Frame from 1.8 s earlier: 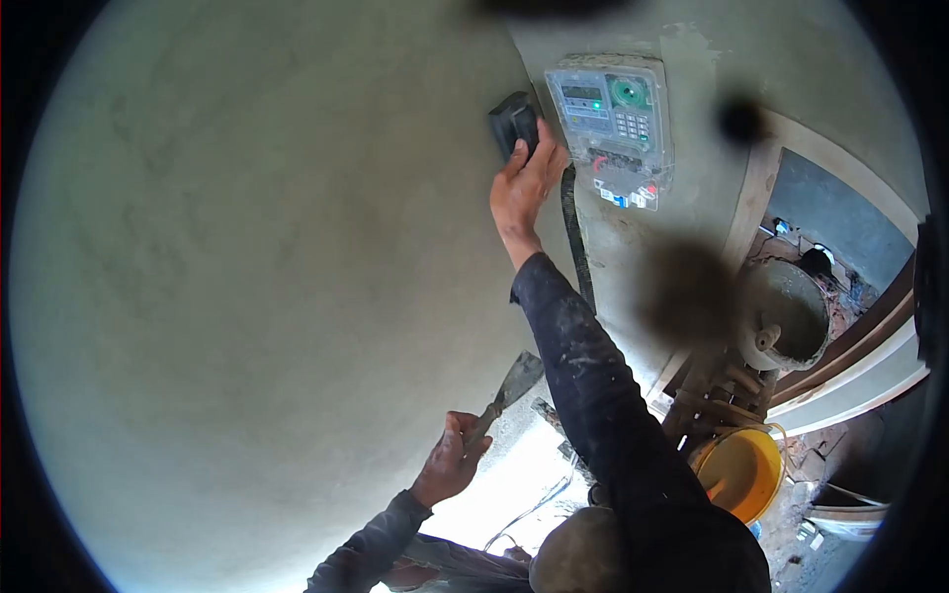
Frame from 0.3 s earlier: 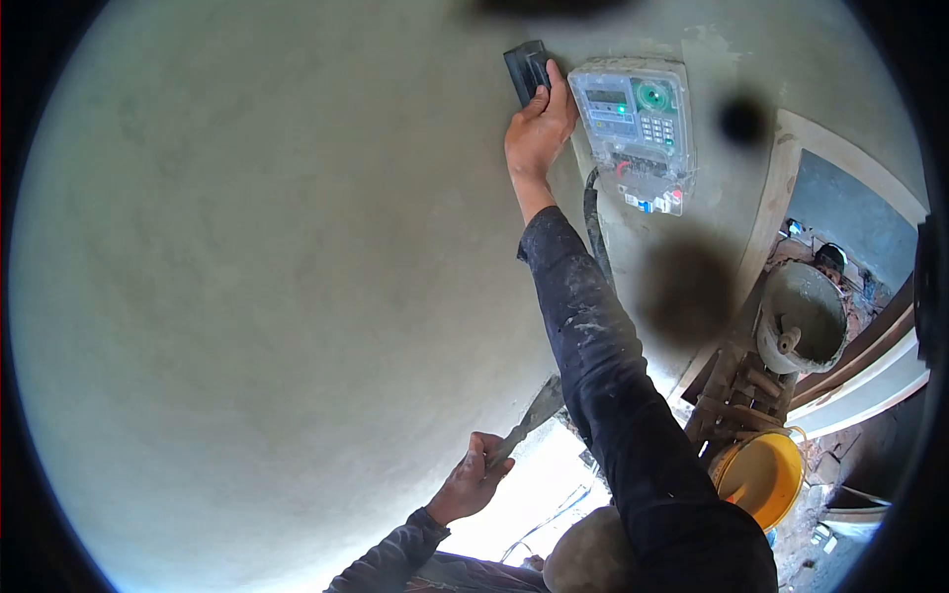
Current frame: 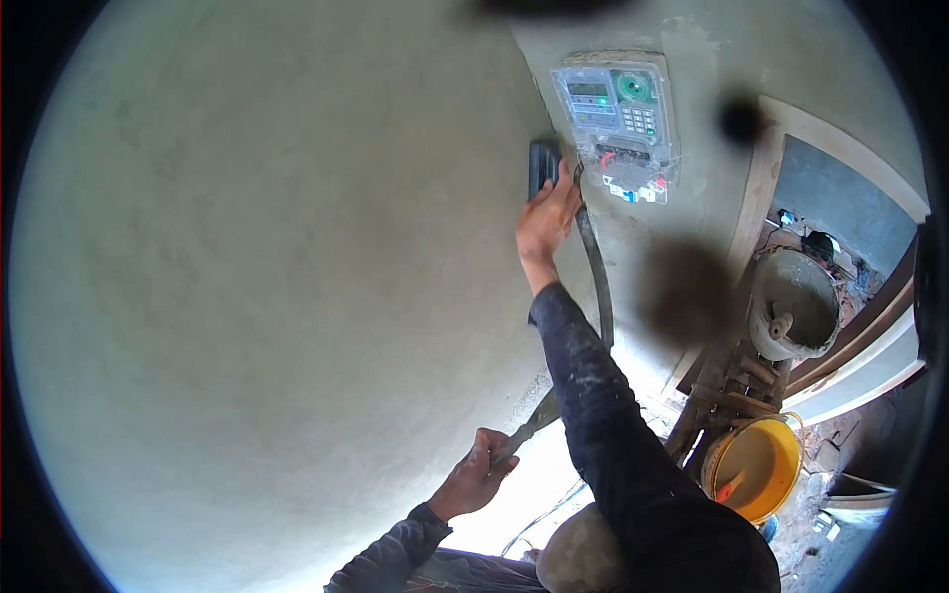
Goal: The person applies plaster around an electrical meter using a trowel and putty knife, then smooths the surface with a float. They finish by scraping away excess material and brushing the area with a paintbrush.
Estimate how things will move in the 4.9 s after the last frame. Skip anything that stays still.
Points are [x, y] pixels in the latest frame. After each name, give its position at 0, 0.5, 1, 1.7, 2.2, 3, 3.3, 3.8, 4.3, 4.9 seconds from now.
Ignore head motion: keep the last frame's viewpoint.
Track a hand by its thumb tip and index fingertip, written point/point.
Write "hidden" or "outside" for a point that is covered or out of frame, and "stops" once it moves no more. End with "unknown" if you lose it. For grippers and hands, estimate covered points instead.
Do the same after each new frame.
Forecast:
black rectangular plastering float: [544, 170] [502, 53] [548, 162] [526, 94] [548, 199] [516, 225] [529, 126] [525, 97] [551, 191] [536, 188]
metal putty knife: [528, 428] [525, 427] [536, 430] [533, 429] [535, 435] [530, 436] [527, 435] [524, 435] [530, 440] [521, 447]
left hand: [511, 456]/[499, 438] [508, 457]/[494, 444] [519, 458]/[505, 446] [512, 462]/[498, 449] [515, 464]/[501, 451] [513, 456]/[499, 445] [510, 459]/[496, 448] [508, 460]/[495, 447] [512, 466]/[499, 454] [502, 467]/[491, 459]
right hand: [547, 181]/[563, 159] [512, 72]/[520, 45] [549, 184]/[567, 153] [539, 115]/[549, 87] [547, 219]/[572, 189] [522, 233]/[536, 202] [537, 147]/[551, 113] [534, 126]/[545, 83] [550, 215]/[576, 180] [535, 206]/[549, 177]

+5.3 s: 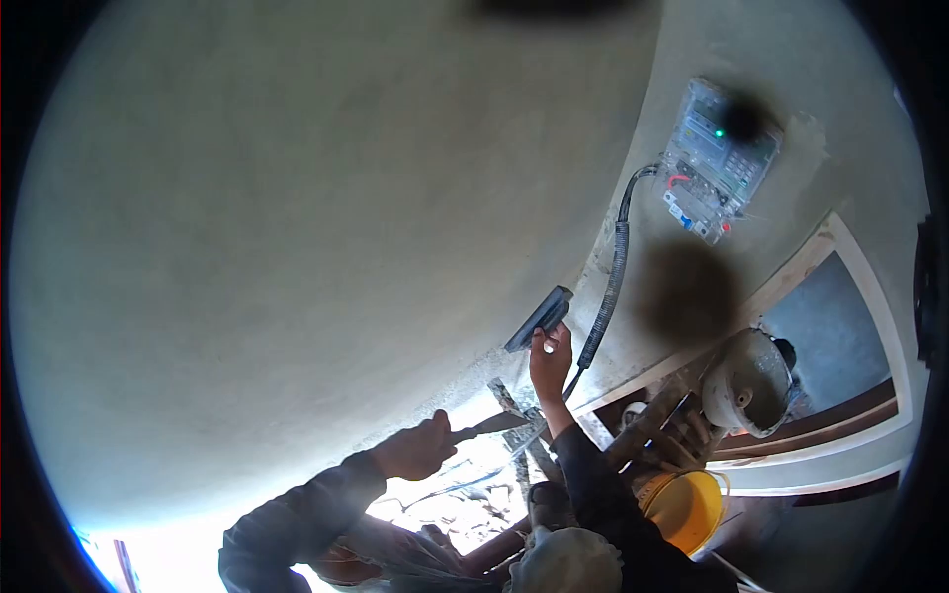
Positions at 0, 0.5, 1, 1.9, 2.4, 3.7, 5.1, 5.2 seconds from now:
black rectangular plastering float: [538, 319] [661, 250] [629, 185] [647, 204] [682, 236] [649, 260] [662, 221] [658, 233]
metal putty knife: [480, 428] [475, 429] [479, 429] [487, 430] [492, 429] [501, 432] stops
left hand: [454, 447]/[442, 430] [451, 449]/[439, 433] [454, 451]/[443, 436] [459, 454]/[449, 437] [461, 455]/[452, 436] [469, 458]/[463, 437] stops
right hand: [536, 327]/[552, 313] [665, 280]/[685, 261] [641, 215]/[639, 188] [646, 228]/[646, 193] [679, 271]/[679, 233] [645, 275]/[629, 244] [660, 247]/[652, 214] [654, 259]/[639, 229]

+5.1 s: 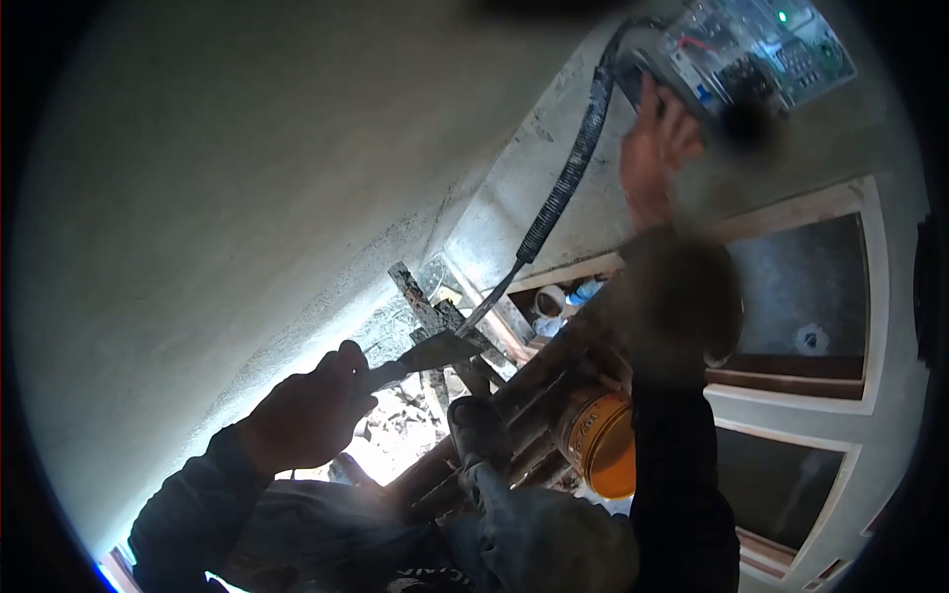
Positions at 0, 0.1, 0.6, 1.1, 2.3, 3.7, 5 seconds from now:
black rectangular plastering float: [654, 89] [640, 103] [637, 107] [616, 105] [706, 146] [746, 209] [632, 454]
left hand: [372, 408]/[364, 379] [372, 401]/[360, 373] [379, 400]/[367, 369] [376, 395]/[363, 367] [362, 405]/[363, 383] [365, 407]/[360, 387] [368, 377]/[358, 350]
right hand: [643, 120]/[643, 76] [626, 133]/[616, 92] [627, 130]/[617, 87] [614, 123]/[604, 83] [709, 170]/[701, 127] [723, 213]/[729, 174] [651, 441]/[650, 436]

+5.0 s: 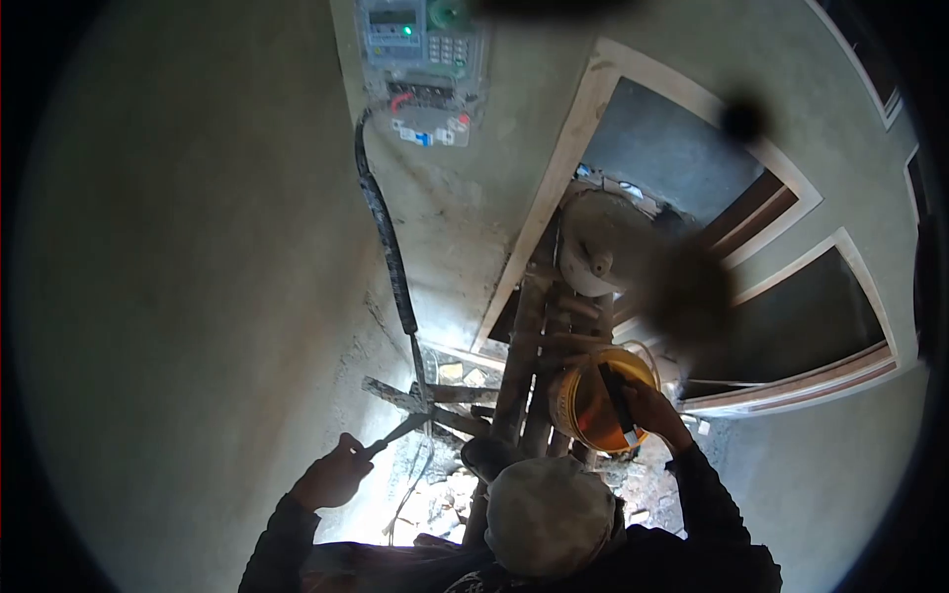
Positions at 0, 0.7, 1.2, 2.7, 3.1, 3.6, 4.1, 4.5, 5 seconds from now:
black rectangular plastering float: [618, 403] [634, 422] outside [511, 167] [526, 57] outside outside [518, 146] [545, 29]
right hand: [624, 384]/[626, 379] [650, 402]/[636, 408] outside [492, 176]/[520, 167] [500, 66]/[546, 69] outside outside [499, 147]/[530, 141] [525, 31]/[560, 13]

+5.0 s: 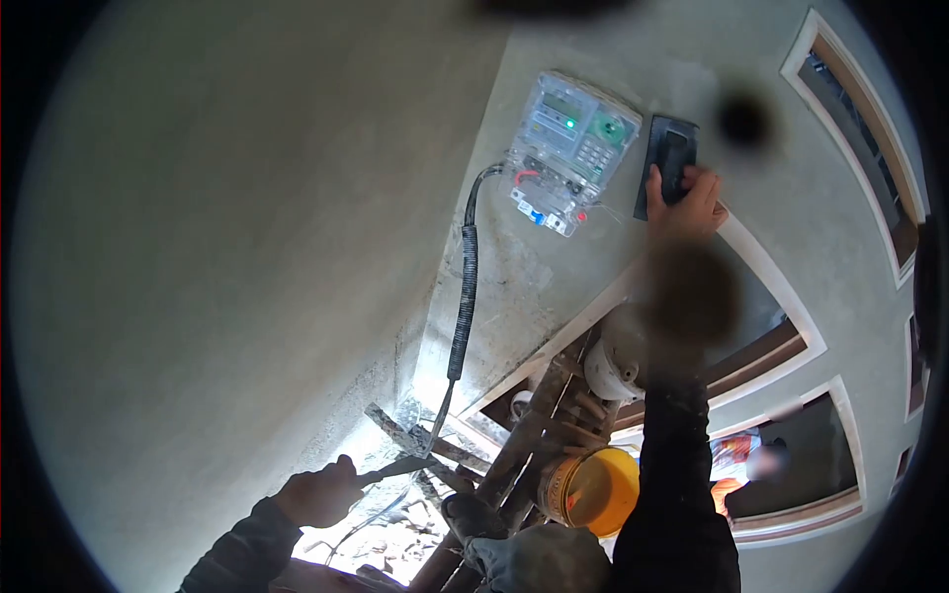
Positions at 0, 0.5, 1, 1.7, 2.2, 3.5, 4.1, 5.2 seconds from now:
black rectangular plastering float: [667, 166] [651, 64] [668, 169] [663, 146] [620, 250] [601, 241] [634, 414] [606, 502]
metal putty knife: [390, 470] [392, 476] [396, 479] [387, 480] [390, 475] [377, 467] [379, 459] [418, 455]
left hand: [363, 496]/[355, 478] [362, 496]/[349, 479] [365, 504]/[347, 489] [357, 504]/[343, 485] [360, 500]/[349, 480] [351, 490]/[337, 474] [356, 479]/[337, 470] [380, 475]/[367, 467]
right hand: [652, 162]/[683, 157] [647, 75]/[669, 60] [656, 166]/[683, 156] [641, 143]/[675, 152] [601, 252]/[627, 255] [588, 240]/[609, 259] [644, 390]/[651, 369] [595, 491]/[602, 478]

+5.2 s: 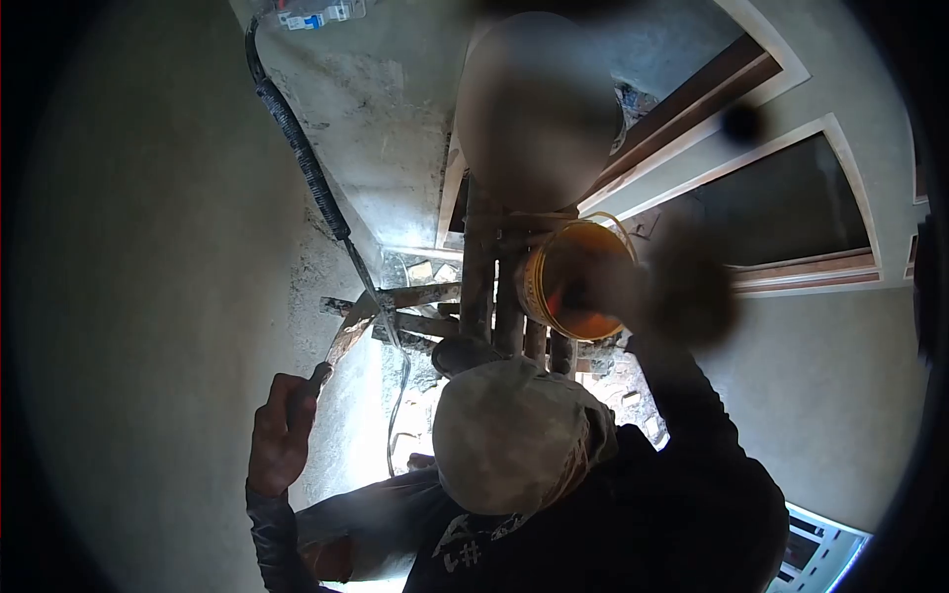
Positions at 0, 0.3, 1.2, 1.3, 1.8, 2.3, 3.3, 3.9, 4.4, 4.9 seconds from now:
metal putty knife: [340, 345] [333, 335] [333, 352] [333, 352] [330, 363] [328, 370] [326, 384] stops
orange-handled paintbrush: [572, 291] [584, 294] [621, 304] [634, 298] [668, 277] outside hidden [194, 0] hidden hidden
left hand: [311, 391]/[303, 388] [308, 378]/[302, 378] [315, 389]/[311, 384] [314, 391]/[307, 382] [313, 392]/[310, 387] [316, 400]/[309, 390] [319, 415]/[306, 399] [322, 415]/[310, 399] [319, 410]/[308, 402] [321, 413]/[311, 407]
right hand: [576, 284]/[577, 265] [573, 271]/[569, 260] [609, 313]/[608, 304] [621, 298]/[626, 290] [664, 291]/[679, 264] unknown

